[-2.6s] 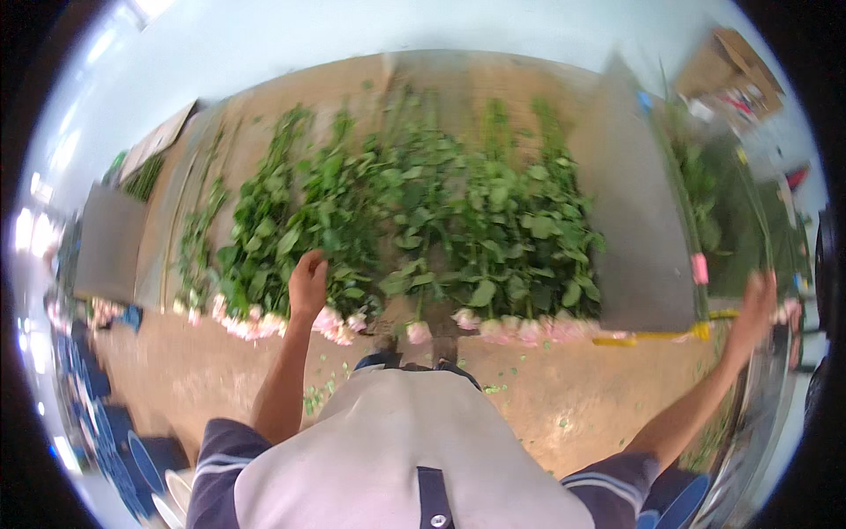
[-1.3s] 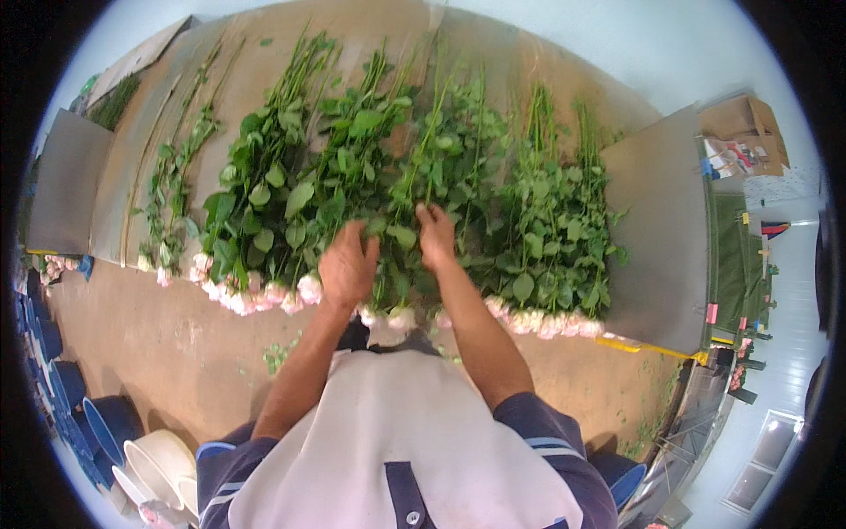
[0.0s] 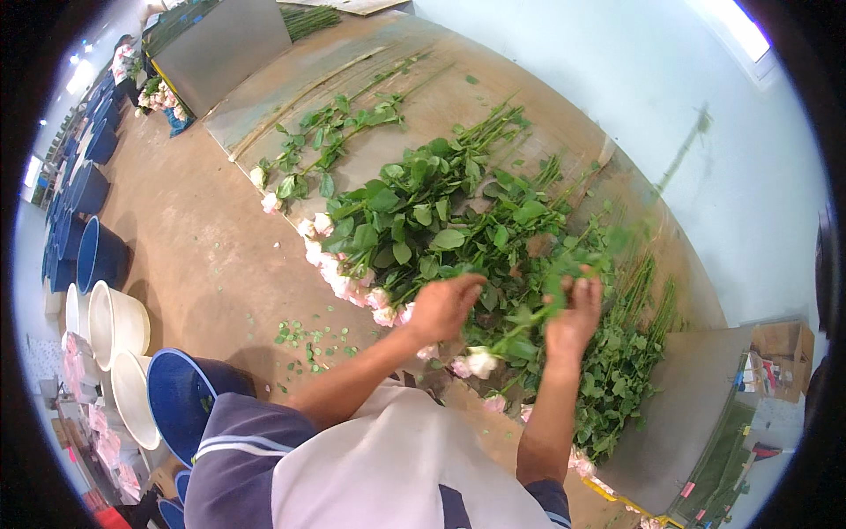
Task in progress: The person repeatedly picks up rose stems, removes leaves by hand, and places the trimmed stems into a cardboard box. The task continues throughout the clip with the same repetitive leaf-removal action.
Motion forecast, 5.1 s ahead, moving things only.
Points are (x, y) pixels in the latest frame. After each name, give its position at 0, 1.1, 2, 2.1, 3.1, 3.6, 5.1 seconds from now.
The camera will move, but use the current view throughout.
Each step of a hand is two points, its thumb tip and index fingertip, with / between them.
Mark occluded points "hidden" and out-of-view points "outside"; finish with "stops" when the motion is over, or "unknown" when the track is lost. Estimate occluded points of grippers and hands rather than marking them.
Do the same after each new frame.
cream-white rose with long leafy stem: (595, 254) (349, 139) stops
pink rose with long leafy stem: hidden hidden (483, 257) (482, 255) (559, 300) (702, 362) hidden
left hand: (478, 296)/(481, 283) (443, 283)/(444, 263) (431, 269)/(445, 257) (435, 270)/(450, 256) (468, 291)/(475, 271) (435, 260)/(436, 249) (448, 286)/(442, 269)
right hand: (581, 279)/(582, 266) (503, 314)/(506, 315) (474, 284)/(482, 279) (470, 280)/(477, 279) (550, 318)/(549, 306) (678, 395)/(685, 375) (495, 300)/(506, 300)

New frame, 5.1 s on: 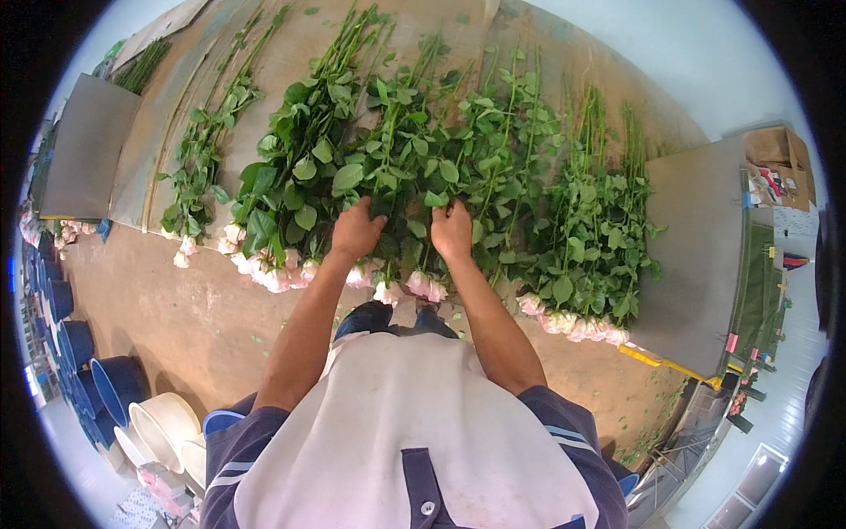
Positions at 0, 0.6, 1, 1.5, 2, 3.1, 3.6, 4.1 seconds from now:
pink rose with long leafy stem: (389, 165) (400, 164) (407, 173) (416, 177) (425, 168) (462, 161) (789, 279) hidden
left hand: (381, 218)/(368, 203) (391, 221)/(394, 211) (381, 232)/(384, 217) (402, 219)/(405, 211) (413, 218)/(410, 209) (389, 212)/(388, 208) (371, 202)/(376, 202) (395, 211)/(394, 204)
right hand: (436, 206)/(450, 199) (407, 195)/(404, 196) (402, 190)/(401, 190) (425, 197)/(421, 197) (428, 190)/(413, 191) (459, 179)/(449, 172) (795, 298)/(778, 280) (787, 340)/(788, 327)

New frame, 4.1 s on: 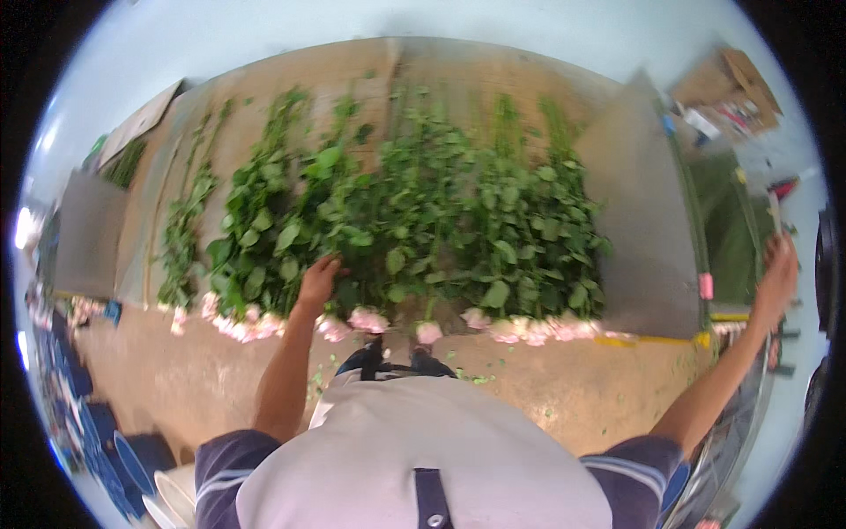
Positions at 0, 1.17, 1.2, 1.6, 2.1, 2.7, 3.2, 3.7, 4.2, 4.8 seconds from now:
pink rose with long leafy stem: hidden (383, 215) (384, 216) (385, 220) (413, 216) (445, 203) (749, 222) hidden hidden hidden
left hand: (335, 261)/(337, 256) (358, 260)/(368, 256) (356, 258)/(366, 254) (363, 261)/(367, 260) (375, 273)/(360, 263) (367, 274)/(348, 261) (354, 268)/(340, 256) (359, 266)/(364, 262) stops
right hand: (782, 247)/(779, 234) (381, 245)/(389, 242) (381, 245)/(389, 241) (385, 251)/(388, 252) (405, 246)/(419, 238) (452, 228)/(445, 235) (759, 244)/(759, 235) (405, 273)/(407, 262) (382, 260)/(398, 252) (394, 268)/(399, 262)

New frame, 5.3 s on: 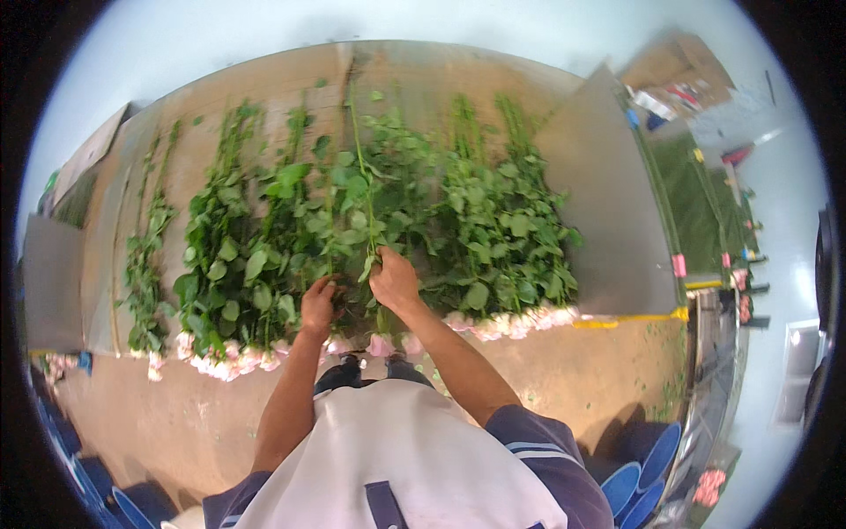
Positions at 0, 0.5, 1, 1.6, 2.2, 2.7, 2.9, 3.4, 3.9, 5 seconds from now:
pink rose with long leafy stem: (370, 218) (558, 209) (533, 197) hidden hidden hidden hidden hidden hidden hidden
pink rose with long leafy stem: (330, 241) (343, 233) (345, 229) (483, 213) (475, 217) (475, 217) (475, 217) hidden hidden hidden
pale pink rose with long leafy stem: hidden hidden hidden hidden (299, 242) (303, 242) (321, 240) (354, 226) (379, 229) (385, 215)
left hand: (333, 282)/(337, 273) (341, 283)/(343, 275) (350, 281)/(348, 279) (385, 284)/(379, 270) (276, 296)/(266, 282) (288, 293)/(281, 277) (282, 295)/(274, 279) (293, 297)/(277, 280) (375, 305)/(366, 290) (349, 300)/(342, 285)
right hand: (377, 265)/(381, 253) (563, 257)/(566, 243) (548, 245)/(554, 233) (494, 247)/(497, 241) (305, 279)/(321, 272) (306, 272)/(314, 271) (323, 265)/(334, 256) (352, 260)/(362, 257) (377, 255)/(389, 251) (411, 247)/(416, 236)

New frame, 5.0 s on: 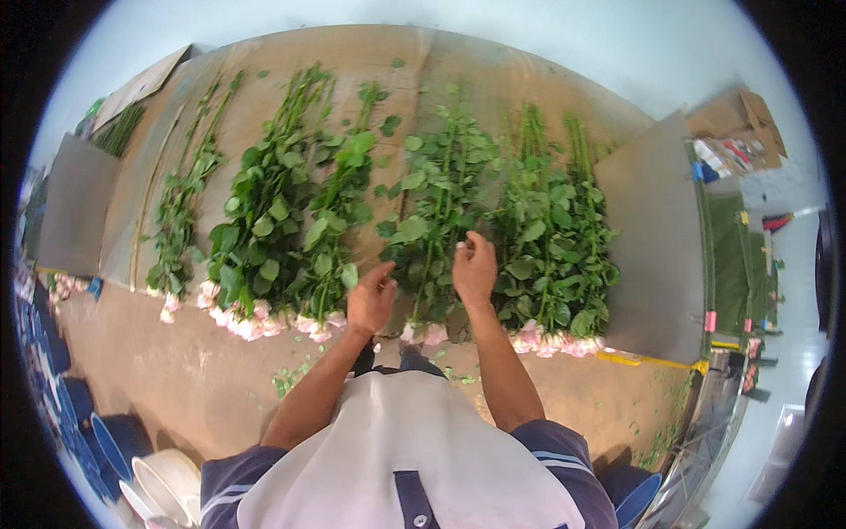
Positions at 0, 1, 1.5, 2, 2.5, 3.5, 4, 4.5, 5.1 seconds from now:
small bunch of pink roses: (338, 205) (370, 216) (399, 215) (331, 216) (369, 216) (376, 226) (386, 215) stops
left hand: (390, 284)/(386, 268) (347, 263)/(344, 249) (379, 276)/(373, 260) (346, 277)/(348, 264) (359, 283)/(363, 272) (349, 292)/(356, 282) (363, 300)/(357, 296) (370, 296)/(365, 292) (375, 297)/(379, 292)
right hand: (463, 246)/(469, 236) (375, 246)/(380, 242) (401, 253)/(410, 246) (362, 246)/(368, 266) (373, 250)/(373, 251) (366, 263)/(389, 254) (377, 252)/(387, 246) (382, 253)/(393, 248) (393, 252)/(409, 244)

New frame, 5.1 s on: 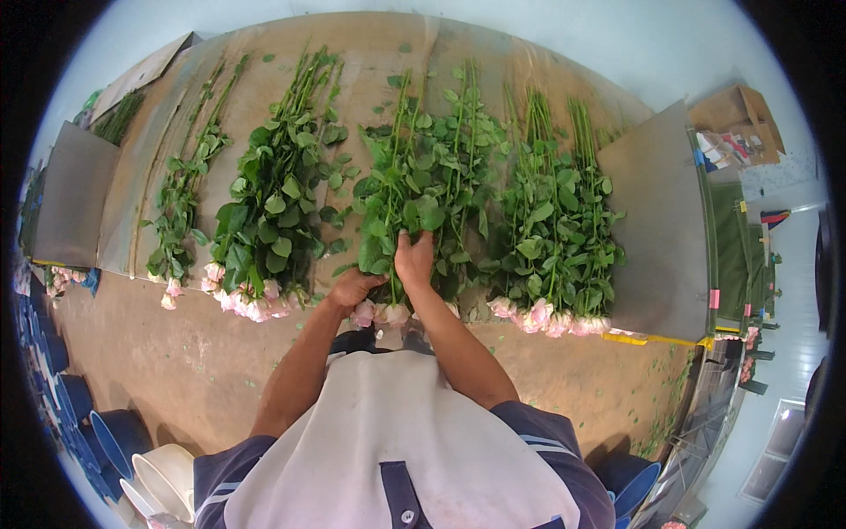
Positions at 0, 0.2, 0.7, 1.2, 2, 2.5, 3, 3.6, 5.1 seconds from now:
small bunch of pink roses: (393, 198) (390, 198) (378, 214) (389, 207) (392, 201) (392, 205) (389, 207) (453, 190) hidden
pale pink rose with broad leaves: (399, 201) (390, 195) (405, 168) (500, 182) (516, 195) (504, 204) (504, 204) hidden hidden
left hand: (385, 277)/(389, 272) (386, 284)/(384, 276) (375, 290)/(369, 274) (383, 284)/(377, 269) (381, 282)/(375, 268) (377, 281)/(383, 276) (376, 282)/(372, 282) (397, 266)/(403, 263) (260, 230)/(248, 217)
right hand: (403, 232)/(418, 225) (385, 242)/(403, 225) (405, 196)/(416, 189) (491, 207)/(492, 214) (513, 235)/(534, 219) (393, 252)/(400, 248) (380, 254)/(389, 248) (446, 237)/(449, 237) (332, 264)/(337, 255)

